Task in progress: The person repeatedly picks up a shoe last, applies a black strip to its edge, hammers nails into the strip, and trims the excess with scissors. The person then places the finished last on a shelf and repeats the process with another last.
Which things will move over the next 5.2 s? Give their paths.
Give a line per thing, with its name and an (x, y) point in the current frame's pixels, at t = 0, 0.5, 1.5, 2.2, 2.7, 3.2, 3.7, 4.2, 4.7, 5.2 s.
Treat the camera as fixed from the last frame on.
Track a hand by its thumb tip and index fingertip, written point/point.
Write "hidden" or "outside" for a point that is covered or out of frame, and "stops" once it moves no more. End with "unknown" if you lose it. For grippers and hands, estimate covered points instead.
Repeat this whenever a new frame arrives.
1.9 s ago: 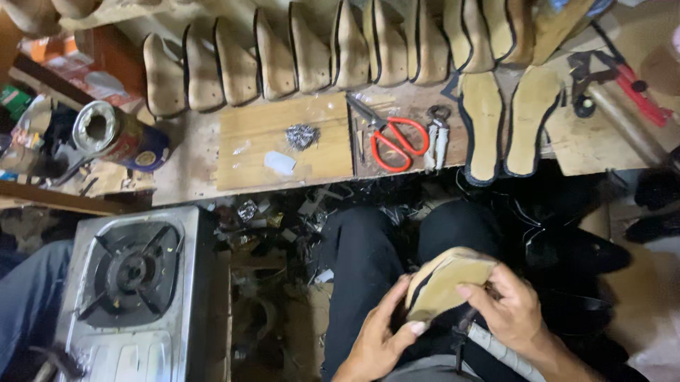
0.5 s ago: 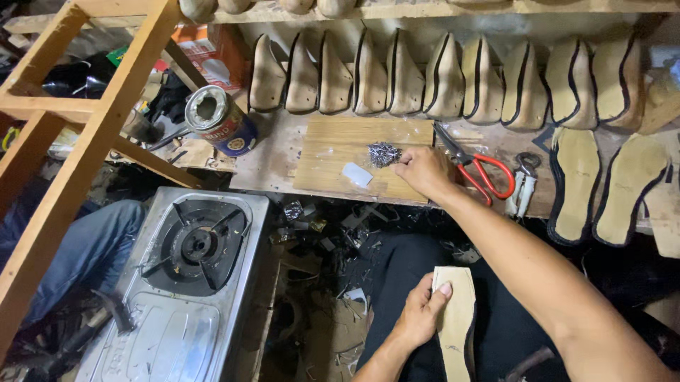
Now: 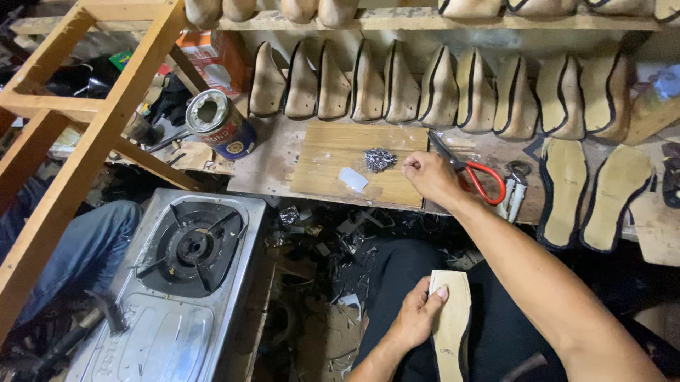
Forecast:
wooden shoe last with black-edged insole: (452, 324) (473, 339) (475, 340) (472, 345) (473, 346) (474, 342) (476, 353) (421, 334) (416, 336) (422, 348)
hammer with white-wrapped handle: (523, 370) (523, 370) (523, 370) (556, 361) (561, 357) outside outside stops
red-handled scissors: (470, 172) (470, 172) (470, 172) (470, 172) (470, 172) (470, 172) (470, 172) (454, 178) (475, 334) (473, 359)
small metal nail: (405, 166) (480, 258) (483, 313) (480, 313) hidden hidden hidden hidden hidden hidden
left hand: (444, 291)/(446, 285) (483, 298)/(477, 284) (485, 313)/(484, 309) (480, 312)/(481, 310) (488, 325)/(484, 311) (486, 327)/(476, 290) (484, 339)/(471, 279) (418, 292)/(419, 281) (389, 278)/(396, 269) (394, 292)/(404, 279)
right hand: (403, 169)/(406, 169) (486, 260)/(481, 255) (500, 342)/(504, 336) (520, 377)/(521, 366) outside/(543, 376) outside (538, 329)/(541, 309) (465, 199)/(468, 173) (464, 353)/(476, 349) (469, 378)/(474, 348)

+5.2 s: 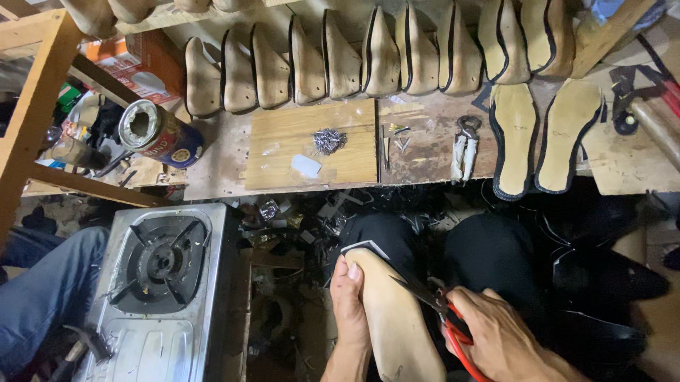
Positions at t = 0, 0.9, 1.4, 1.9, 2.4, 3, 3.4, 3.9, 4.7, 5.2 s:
wooden shoe last with black-edged insole: (391, 315) (404, 327) (399, 324) (372, 304) (321, 273) (314, 303) (328, 306) (376, 293) (366, 312) (384, 344)
red-handled scissors: (444, 315) (445, 316) (469, 288) (492, 257) (459, 311) (465, 334) (459, 329) (484, 295) (463, 317) (461, 321)
left hand: (356, 266)/(367, 251) (375, 285)/(383, 271) (387, 285)/(394, 265) (415, 308)/(420, 268) (383, 292)/(373, 264) (386, 330)/(381, 304) (398, 343)/(409, 321) (412, 354)/(417, 327) (357, 269)/(358, 254) (409, 320)/(414, 305)
right hand: (447, 333)/(448, 304) (442, 328)/(453, 310) (446, 310)/(450, 286) (468, 263)/(451, 261) (451, 328)/(459, 307) (464, 340)/(477, 332) (454, 343)/(464, 327) (464, 314)/(461, 293) (450, 333)/(469, 325) (457, 333)/(453, 302)

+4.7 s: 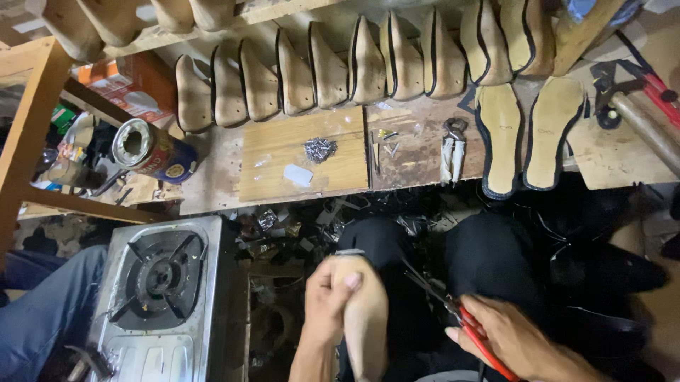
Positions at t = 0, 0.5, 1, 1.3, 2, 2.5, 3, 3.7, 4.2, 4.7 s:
wooden shoe last with black-edged insole: (363, 316) (382, 347) (378, 343) (395, 324) (408, 288) (359, 213) outside outside outside outside
wooden shoe last: (212, 13) (212, 13) (212, 13) (212, 13) (212, 13) (212, 13) (212, 13) (212, 13) outside outside
red-handled scissors: (461, 316) (458, 320) (452, 282) (410, 193) (406, 157) stops
left hand: (352, 273)/(353, 258) (406, 322)/(410, 307) (395, 313)/(399, 297) (394, 294)/(393, 276) (370, 307)/(374, 282) (353, 285)/(321, 238) (287, 10)/outside outside outside (204, 9)/outside
right hand: (449, 332)/(468, 323) (454, 332)/(449, 301) (441, 300)/(467, 282) (411, 205)/(428, 196) (416, 253)/(408, 245) (458, 207)/(458, 178) (458, 247)/(457, 235) (448, 245)/(447, 234) (447, 245)/(447, 235) (451, 248)/(451, 240)

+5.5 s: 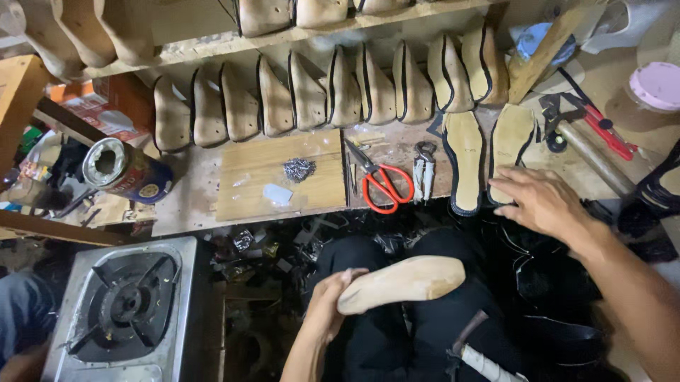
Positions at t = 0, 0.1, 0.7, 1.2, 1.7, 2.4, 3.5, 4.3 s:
wooden shoe last: (404, 282) (406, 272) (383, 273) (393, 268) (392, 266) (400, 279) (406, 276) (408, 273)
tan insole with black edge: (510, 146) (511, 148) (451, 277) (413, 267) (408, 266) stops
left hand: (346, 274)/(365, 273) (352, 270)/(359, 261) (369, 293)/(355, 261) (368, 291)/(354, 256) (366, 291)/(351, 253) (368, 270)/(362, 260) (359, 273)/(356, 263) (369, 265)/(362, 260)
right hand: (499, 211)/(493, 178) (497, 202)/(494, 179) (402, 293)/(396, 271) (391, 285)/(383, 270) (385, 284)/(377, 268) (395, 292)/(386, 266) (458, 262)/(459, 248) (426, 269)/(426, 240)

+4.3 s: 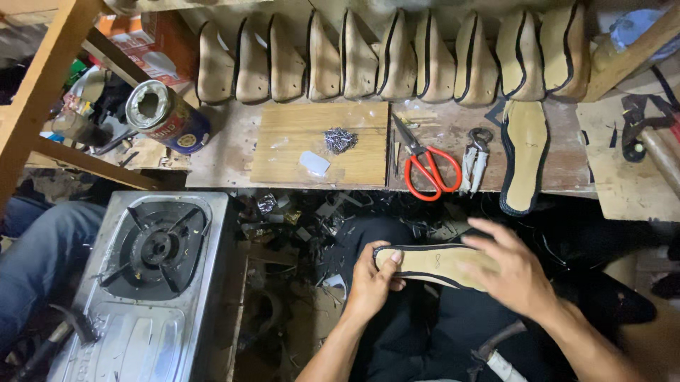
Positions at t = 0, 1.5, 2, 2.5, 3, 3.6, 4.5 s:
tan insole with black edge: (441, 265) (441, 263) (444, 263) (455, 260) (452, 261) (459, 263) (451, 263)
hammer with white-wrapped handle: (501, 365) (501, 365) (501, 365) (501, 365) (501, 365) (501, 365) (481, 316)
small metal nail: hidden (360, 131) (361, 127) (387, 251) (381, 251) (385, 254) hidden
right hand: (461, 268)/(466, 238) (364, 130)/(363, 126) (360, 129)/(363, 128) (389, 249)/(393, 246) (383, 249)/(386, 244) (384, 255)/(386, 251) (479, 344)/(483, 310)

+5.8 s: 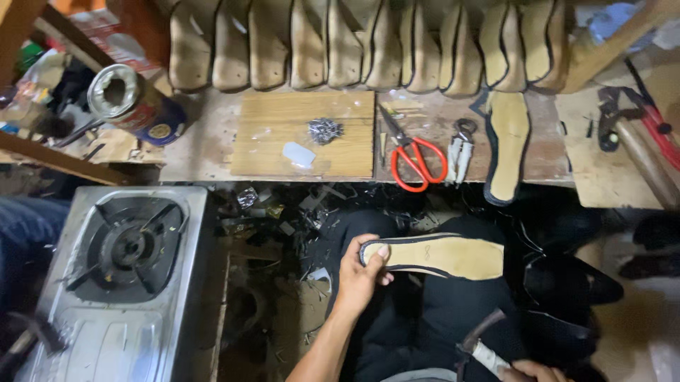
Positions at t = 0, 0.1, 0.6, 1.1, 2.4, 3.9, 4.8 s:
wooden shoe last: (430, 259) (441, 260) (436, 284) (418, 304) (406, 288) (431, 300) (428, 298)
tan insole with black edge: (433, 256) (445, 258) (440, 291) (418, 309) (406, 288) (431, 300) (428, 298)
hammer with white-wrapped handle: (492, 359) (490, 357) (496, 360) (496, 360) (496, 360) (496, 360) (490, 306)
small metal nail: hidden hidden hidden hidden (374, 143) (443, 268) (430, 267)
left hand: (384, 249)/(378, 239) (387, 258)/(381, 246) (407, 317)/(401, 281) (415, 297)/(414, 274) (396, 257)/(396, 248) (439, 274)/(446, 265) (429, 270)/(432, 263)
right hand: (503, 365)/(510, 338) (504, 349)/(516, 320) (450, 291)/(450, 267) (428, 304)/(429, 273) (378, 133)/(380, 133) (447, 265)/(453, 260) (471, 320)/(473, 302)

